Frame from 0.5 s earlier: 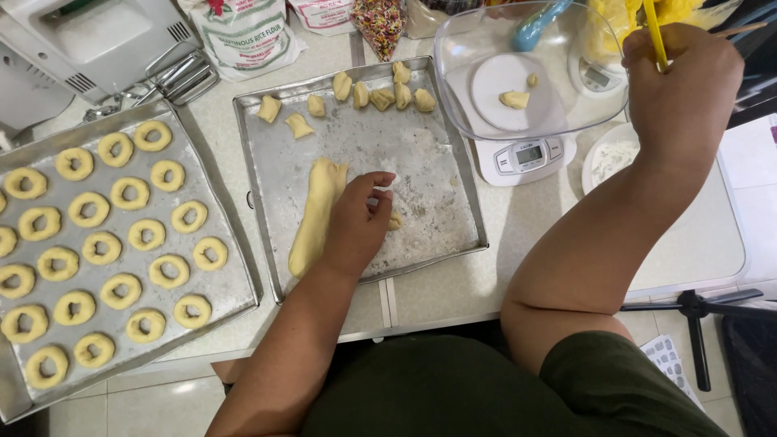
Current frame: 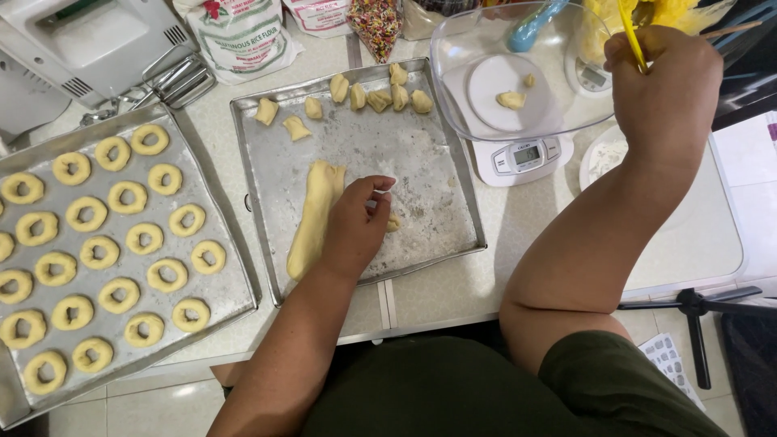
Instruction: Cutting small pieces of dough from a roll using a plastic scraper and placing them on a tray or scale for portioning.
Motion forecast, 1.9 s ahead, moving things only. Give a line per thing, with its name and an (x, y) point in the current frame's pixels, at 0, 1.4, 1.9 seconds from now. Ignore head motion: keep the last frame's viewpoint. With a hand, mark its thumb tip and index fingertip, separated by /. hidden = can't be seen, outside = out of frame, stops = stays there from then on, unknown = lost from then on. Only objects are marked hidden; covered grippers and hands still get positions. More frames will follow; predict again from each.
yellow plastic scraper: (631, 34) (508, 57) (504, 50)
right hand: (617, 38)/(621, 64) (518, 98)/(514, 83) (513, 72)/(526, 61)

